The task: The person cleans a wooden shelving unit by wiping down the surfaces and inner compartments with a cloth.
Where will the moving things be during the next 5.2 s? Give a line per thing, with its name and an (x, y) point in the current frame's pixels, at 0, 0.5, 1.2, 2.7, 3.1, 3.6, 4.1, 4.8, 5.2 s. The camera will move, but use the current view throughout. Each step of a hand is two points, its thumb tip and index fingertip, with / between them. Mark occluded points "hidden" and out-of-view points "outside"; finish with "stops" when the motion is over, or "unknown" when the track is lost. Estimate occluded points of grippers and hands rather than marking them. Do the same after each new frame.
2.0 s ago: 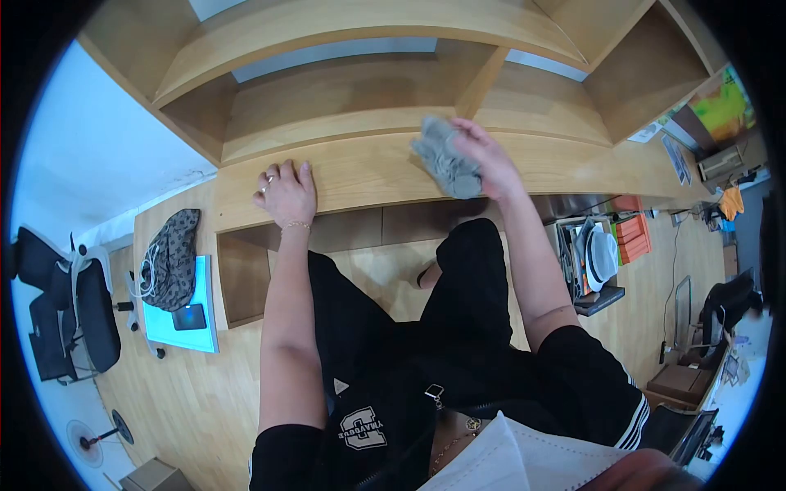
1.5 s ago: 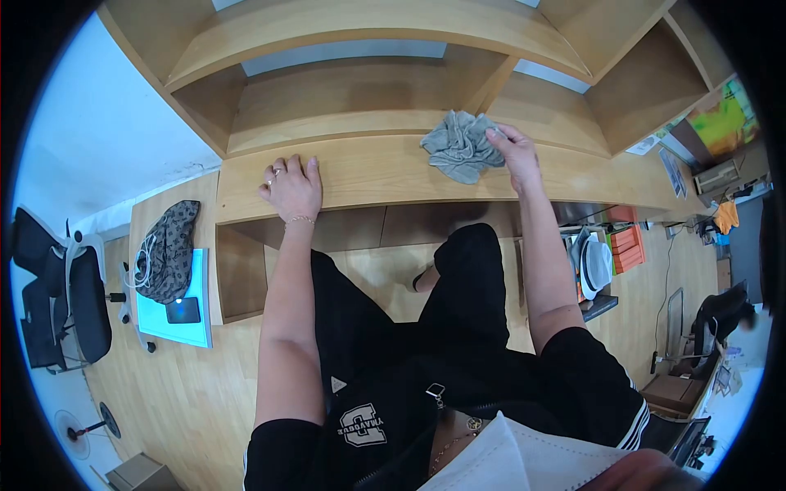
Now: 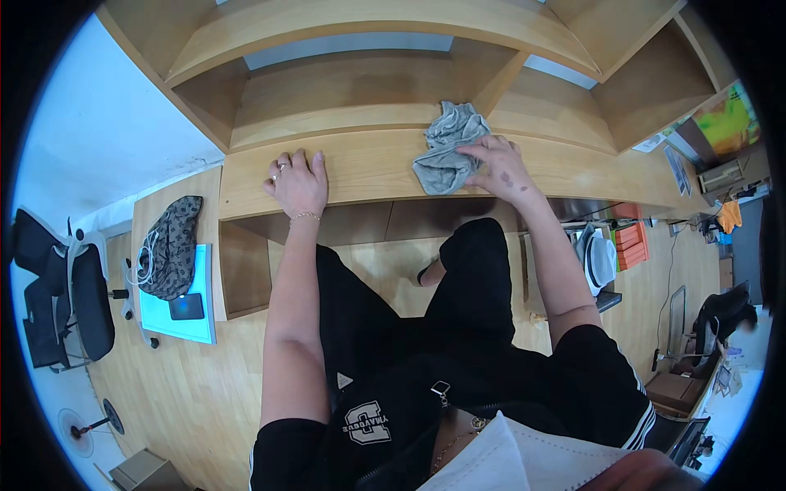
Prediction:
large grey cleaning cloth: (450, 150) (454, 134) (437, 142) hidden (439, 79) (399, 122) (409, 134) (404, 136) (368, 135)
right hand: (470, 174)/(465, 156) (475, 91)/(475, 93) (449, 112)/(459, 95) (426, 143)/(444, 115) (423, 139)/(437, 114) (400, 139)/(408, 117) (414, 145)/(424, 128) (410, 155)/(418, 138) (380, 159)/(374, 126)

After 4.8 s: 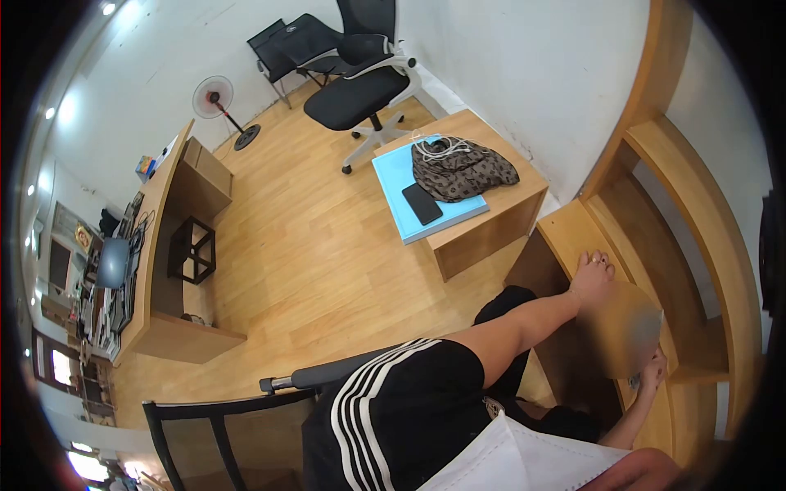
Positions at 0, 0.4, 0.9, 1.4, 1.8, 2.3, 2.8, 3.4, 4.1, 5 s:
large grey cleaning cloth: (643, 334) (641, 312) (664, 418) (664, 432) (644, 327) (651, 353) (640, 353) (633, 330) (651, 374) (650, 376)
left hand: (615, 286)/(606, 271) (616, 286)/(607, 273) (615, 286)/(606, 271) (617, 283)/(610, 268) (616, 283)/(610, 268) (571, 219)/(556, 206) stops
right hand: (636, 349)/(646, 345) (631, 332)/(651, 314) (649, 442)/(667, 429) (648, 443)/(662, 434) (625, 333)/(644, 321) (631, 364)/(652, 348) (634, 350)/(658, 332) (613, 314)/(621, 299) (644, 375)/(659, 370) (639, 384)/(654, 384)

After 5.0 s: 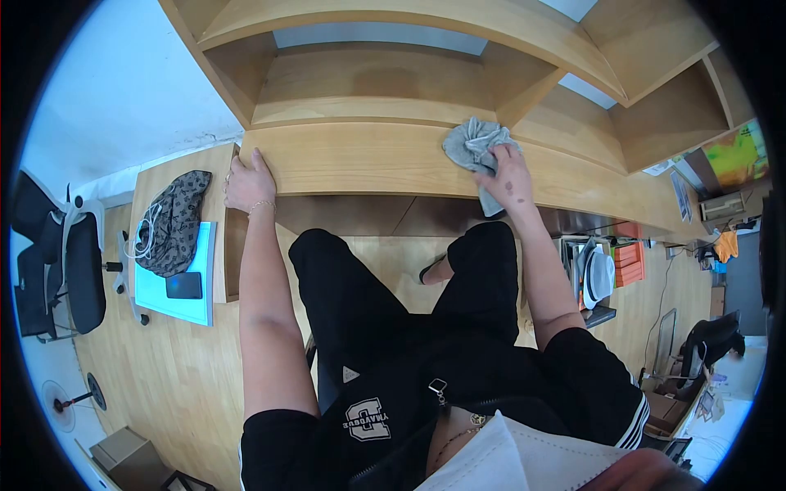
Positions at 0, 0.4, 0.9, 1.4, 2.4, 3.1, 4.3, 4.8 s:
large grey cleaning cloth: (479, 153) (480, 140) (453, 146) (454, 144) (410, 173) (388, 164) (351, 123) (355, 160)
small grey rag: hidden hidden hidden hidden hidden (486, 187) (486, 187) (460, 167)
left hand: (255, 151)/(235, 161) (256, 150)/(236, 160) (263, 154)/(238, 152) (416, 184)/(409, 169) (348, 151)/(344, 147) (324, 148)/(320, 144) (282, 165)/(277, 156) (294, 182)/(271, 184)
right hand: (478, 170)/(492, 153) (507, 134)/(497, 131) (454, 186)/(463, 177) (454, 184)/(457, 172) (483, 97)/(481, 98) (459, 121)/(456, 115) (446, 138)/(447, 124) (452, 158)/(469, 135)

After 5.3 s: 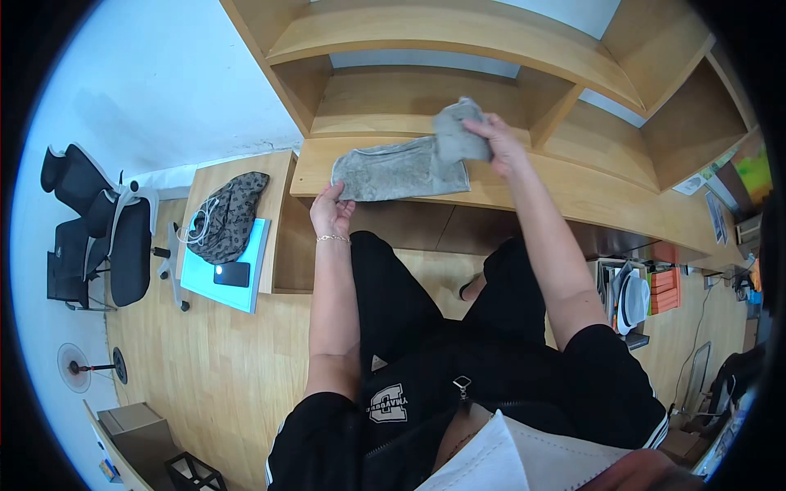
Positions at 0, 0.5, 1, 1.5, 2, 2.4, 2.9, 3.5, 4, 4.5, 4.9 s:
large grey cleaning cloth: (395, 172) (392, 170) (421, 166) (427, 164) (456, 169) (570, 184) (617, 204) (610, 198) (603, 196) (538, 174) (452, 156)
small grey rag: (459, 131) (436, 162) hidden hidden hidden hidden hidden hidden hidden hidden hidden
left hand: (339, 181)/(335, 179) (350, 166)/(340, 154) (389, 146)/(376, 125) (348, 146)/(331, 137) (337, 156)/(315, 152) (316, 153)/(292, 148) (307, 151)/(283, 152) stops
right hand: (462, 128)/(468, 121) (440, 155)/(439, 135) (448, 155)/(455, 144) (423, 166)/(425, 137) (428, 177)/(429, 152) (562, 192)/(567, 171) (592, 192)/(604, 185) (601, 196)/(612, 178) (591, 189)/(597, 176) (507, 166)/(517, 153) (427, 171)/(423, 155)

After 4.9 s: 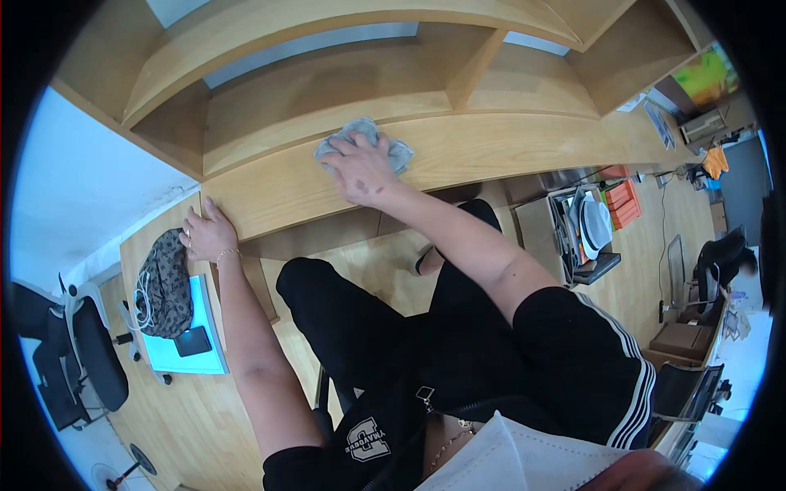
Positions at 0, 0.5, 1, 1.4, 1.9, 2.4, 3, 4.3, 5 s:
large grey cleaning cloth: (364, 149) (521, 133) (592, 138) (598, 139) (553, 137) (377, 156) (392, 155) (214, 198) (205, 242)
left hand: (208, 200)/(189, 210) (208, 200)/(188, 211) (206, 202)/(187, 214) (208, 202)/(188, 214) (209, 200)/(190, 212) (209, 199)/(191, 211) (426, 151)/(404, 129) (214, 191)/(204, 187) (204, 225)/(189, 239)
right hand: (340, 176)/(330, 158) (513, 135)/(505, 120) (589, 132)/(587, 121) (594, 129)/(595, 119) (537, 130)/(541, 114) (382, 146)/(388, 114) (510, 122)/(523, 104) (513, 124)/(523, 105) unknown

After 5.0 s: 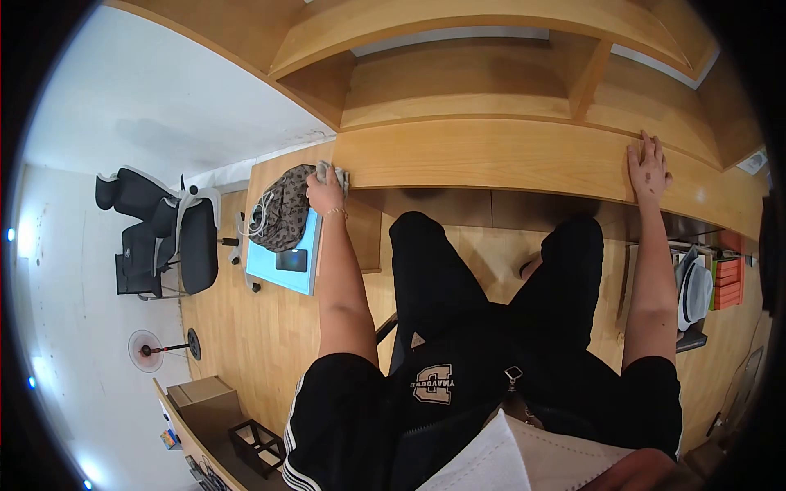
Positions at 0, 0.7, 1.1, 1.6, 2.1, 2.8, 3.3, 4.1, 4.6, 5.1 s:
large grey cleaning cloth: (329, 180) (362, 101) (366, 92) (416, 88) (547, 104) (515, 62) (501, 57) (427, 70) (381, 83) (515, 66)
left hand: (331, 167)/(316, 174) (371, 103)/(344, 87) (380, 91)/(365, 76) (435, 96)/(423, 76) (562, 121)/(565, 109) (546, 65)/(548, 52) (537, 38)/(531, 26) (378, 62)/(365, 55) (408, 78)/(388, 75) (540, 78)/(531, 63)

